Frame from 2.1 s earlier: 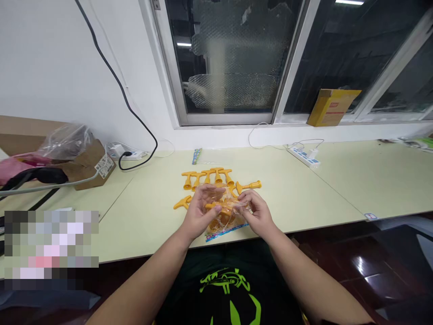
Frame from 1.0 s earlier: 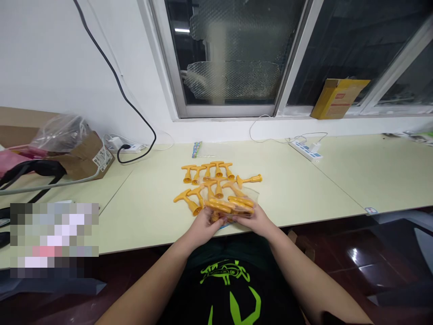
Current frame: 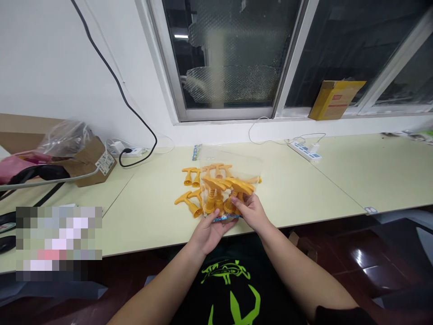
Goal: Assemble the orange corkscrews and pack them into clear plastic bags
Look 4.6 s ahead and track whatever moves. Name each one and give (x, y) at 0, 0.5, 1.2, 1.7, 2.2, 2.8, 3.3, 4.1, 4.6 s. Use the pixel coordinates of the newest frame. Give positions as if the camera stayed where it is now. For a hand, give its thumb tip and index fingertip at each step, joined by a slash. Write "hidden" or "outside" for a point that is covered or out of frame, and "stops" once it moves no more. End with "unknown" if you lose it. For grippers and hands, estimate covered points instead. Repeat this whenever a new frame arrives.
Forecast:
clear plastic bag of orange corkscrews: (227, 193) (217, 197) (213, 173) (213, 172) (214, 174) (215, 177) stops
orange corkscrew: (254, 180) (254, 180) (250, 168) (251, 138) (238, 147) (236, 151) (237, 152) (234, 159) (231, 155)
left hand: (220, 208)/(223, 196) (202, 202)/(220, 195) (191, 168)/(207, 166) (195, 164)/(205, 167) unknown
right hand: (233, 198)/(228, 189) (229, 218)/(229, 194) (250, 173)/(250, 172) (252, 138)/(253, 137) (240, 150)/(241, 147) (240, 149)/(243, 147) (243, 152)/(243, 150) (239, 161)/(235, 156) (237, 155)/(237, 154)

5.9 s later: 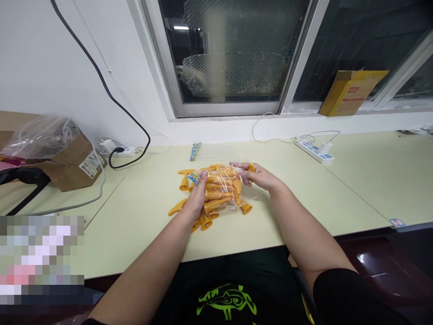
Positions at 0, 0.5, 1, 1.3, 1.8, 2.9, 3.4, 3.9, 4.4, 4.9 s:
clear plastic bag of orange corkscrews: (218, 190) (220, 192) (219, 188) (219, 193) (218, 194) (219, 192) (221, 189) (223, 179) (224, 166) (228, 169)
orange corkscrew: (240, 171) (240, 176) (238, 176) (238, 177) (240, 177) (237, 178) (232, 172) (232, 165) (232, 147) (228, 154)
right hand: (239, 174)/(229, 167) (239, 181)/(229, 172) (235, 181)/(225, 164) (236, 183)/(223, 174) (238, 185)/(228, 179) (233, 184)/(221, 171) (229, 174)/(224, 172) (229, 168)/(229, 163) (228, 149)/(228, 146) (227, 156)/(223, 152)

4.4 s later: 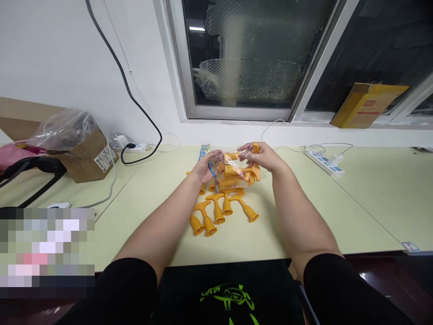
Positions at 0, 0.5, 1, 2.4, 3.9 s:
clear plastic bag of orange corkscrews: (234, 172) (238, 175) (238, 175) (238, 167) (242, 208)
left hand: (219, 152)/(220, 153) (230, 162)/(234, 158) (235, 156)/(234, 161) (227, 147)/(217, 146) (264, 167)/(255, 160)
right hand: (240, 156)/(239, 152) (239, 162)/(234, 158) (235, 163)/(241, 160) (253, 141)/(256, 144) (270, 195)/(252, 190)

